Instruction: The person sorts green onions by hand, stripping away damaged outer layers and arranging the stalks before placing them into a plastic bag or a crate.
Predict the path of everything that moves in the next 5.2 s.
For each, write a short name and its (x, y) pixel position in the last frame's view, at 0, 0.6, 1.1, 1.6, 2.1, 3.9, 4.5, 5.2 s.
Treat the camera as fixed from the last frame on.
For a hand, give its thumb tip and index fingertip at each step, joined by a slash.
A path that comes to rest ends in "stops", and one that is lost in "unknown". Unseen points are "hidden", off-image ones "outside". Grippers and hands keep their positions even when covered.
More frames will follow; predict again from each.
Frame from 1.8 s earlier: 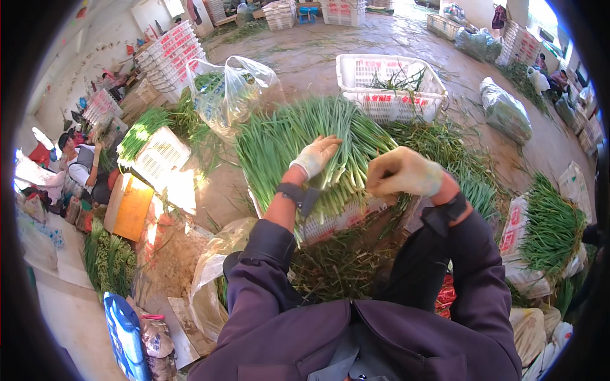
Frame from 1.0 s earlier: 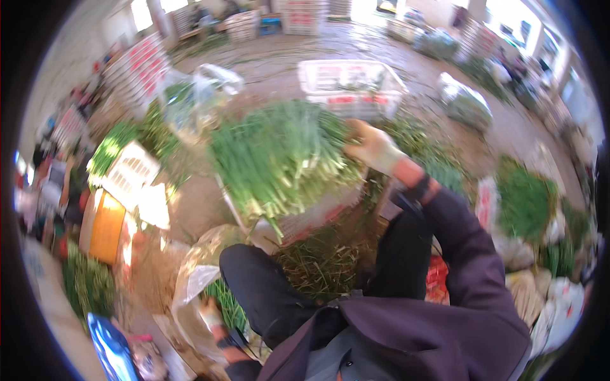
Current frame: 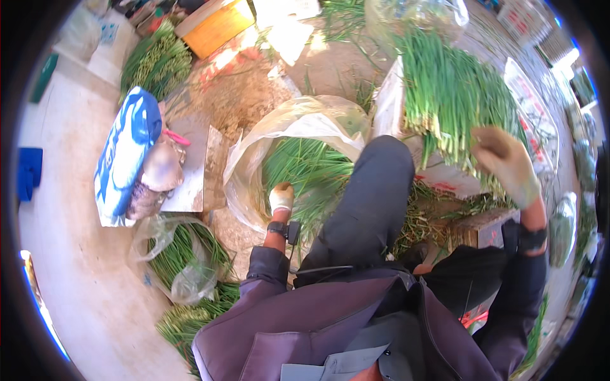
large translucent plastic bag: (291, 138) (291, 138) (291, 138) (291, 138) (291, 138) (296, 117) (267, 145) (278, 247)
bunch of green onions: hidden hidden hidden hidden hidden (298, 178) (272, 187) (286, 211)
left hand: (290, 186)/(291, 183) (341, 176)/(330, 153) (295, 144)/(291, 144) (327, 157)/(320, 154) (325, 149)/(322, 144) (273, 172)/(259, 159) (267, 201)/(312, 181) (268, 207)/(278, 200)
right hand: (481, 152)/(476, 132) (488, 179)/(485, 163) (476, 184)/(472, 171) (458, 171)/(453, 162) (461, 185)/(457, 172) (316, 125)/(320, 123) (292, 194)/(298, 180) (368, 109)/(383, 112)

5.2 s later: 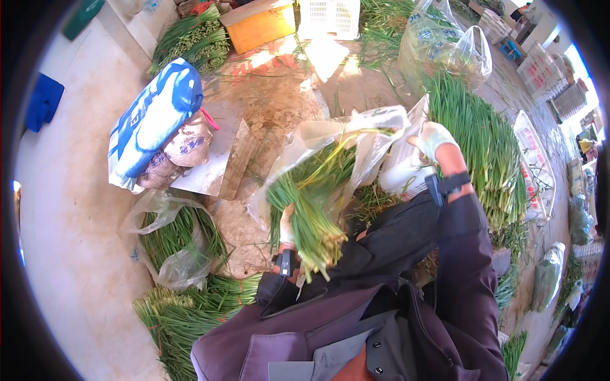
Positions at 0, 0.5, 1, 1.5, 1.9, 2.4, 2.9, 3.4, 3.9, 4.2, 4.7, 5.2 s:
bunch of green onions: (307, 211) (308, 152) (348, 80) (429, 113) (341, 95) (391, 113) (380, 118) (365, 105) (401, 93) (398, 96) (390, 88) (387, 97)
handful of damaged onion stalks: hidden hidden (475, 107) (518, 172) (515, 259) (493, 198) (494, 196) (491, 229) (453, 203) (447, 207) (484, 204) (477, 217)
left hand: (291, 205)/(301, 200) (322, 173)/(325, 147) (411, 159)/(409, 118) (480, 157)/(478, 141) (341, 74)/(350, 76) (420, 102)/(429, 103) (409, 113)/(417, 113) (374, 84)/(387, 90) (412, 80)/(425, 79) (414, 87)/(426, 85) (400, 79)/(411, 70) (392, 89)/(403, 81)
right hand: (405, 134)/(415, 140) (328, 176)/(338, 144) (424, 146)/(425, 110) (509, 179)/(497, 164) (542, 258)/(534, 265) (477, 210)/(489, 180) (485, 191)/(482, 179) (509, 215)/(502, 208) (474, 190)/(464, 167) (441, 196)/(435, 179) (492, 192)/(490, 182) (488, 200)/(485, 193)

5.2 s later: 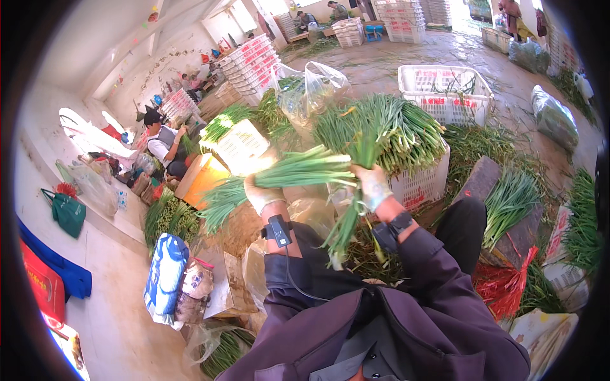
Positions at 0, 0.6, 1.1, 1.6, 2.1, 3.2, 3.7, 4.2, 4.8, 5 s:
large translucent plastic bag: (254, 265) (254, 265) (254, 265) (254, 265) (254, 265) (254, 265) (283, 243) (287, 240) (284, 235) (284, 235)
bunch of green onions: (274, 175) (278, 180) (275, 189) (269, 188) (355, 125) (351, 145) stops
handful of damaged onion stalks: (360, 181) (336, 165) (339, 192) (426, 175) (461, 154) hidden hidden hidden hidden hidden
left hand: (247, 176)/(252, 166) (279, 174)/(284, 168) (261, 183)/(263, 176) (241, 176)/(248, 169) (364, 119)/(346, 120) (284, 158)/(280, 156) (274, 263)/(271, 262) (296, 250)/(294, 245) (290, 277)/(275, 281) (306, 275)/(281, 278)
right hand: (350, 166)/(349, 164) (329, 176)/(335, 164) (331, 201)/(332, 185) (422, 158)/(420, 157) (456, 150)/(454, 147) (486, 155)/(487, 148) (429, 153)/(425, 145) (395, 169)/(390, 164) (393, 183)/(389, 182) (390, 183)/(386, 182)

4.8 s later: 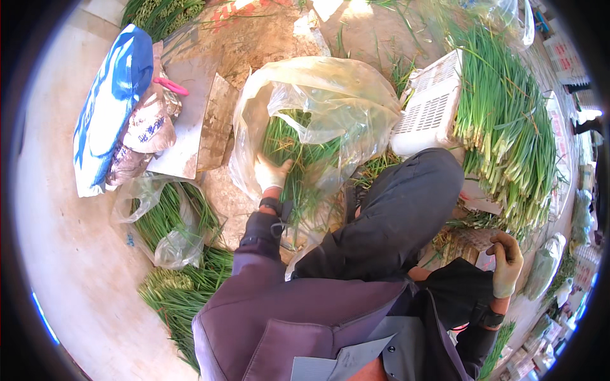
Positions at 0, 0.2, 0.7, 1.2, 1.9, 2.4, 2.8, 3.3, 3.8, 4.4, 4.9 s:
bunch of green onions: (294, 152) (302, 141) (273, 153) (312, 198) hidden hidden (555, 231) (457, 149) (380, 172) (421, 186) (467, 190)
few loose onion leaves: hidden hidden hidden hidden hidden hidden hidden (522, 280) (374, 255) (521, 254) hidden
left hand: (285, 159)/(261, 151) (303, 162)/(269, 147) (260, 176)/(255, 156) (288, 250)/(296, 211) (114, 225)/(123, 165) (585, 260)/(576, 95) (567, 240)/(576, 218) (468, 47)/(470, 69) (381, 75)/(402, 79) (458, 108)/(451, 107) (499, 87)/(491, 122)
right hand: (499, 245)/(499, 236) (499, 242)/(498, 234) (482, 246)/(481, 236) (295, 291)/(263, 299) (543, 194)/(524, 93) (562, 295)/(581, 256) (511, 276)/(530, 234) (517, 279)/(512, 280) (383, 273)/(379, 265) (521, 252)/(521, 239) (461, 259)/(461, 245)

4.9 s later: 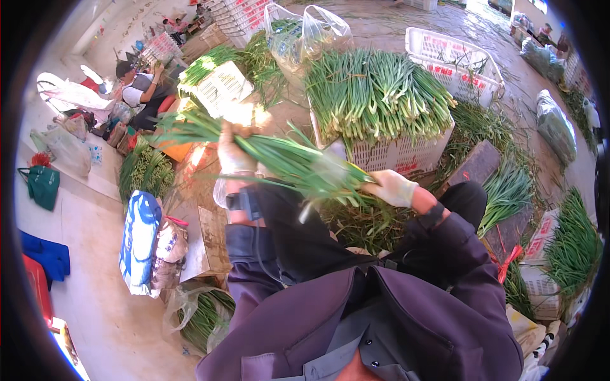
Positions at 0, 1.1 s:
bunch of green onions: (267, 152) (236, 142)
left hand: (223, 122)/(234, 129) (180, 129)/(193, 133)
right hand: (363, 188)/(364, 183) (375, 161)/(379, 158)

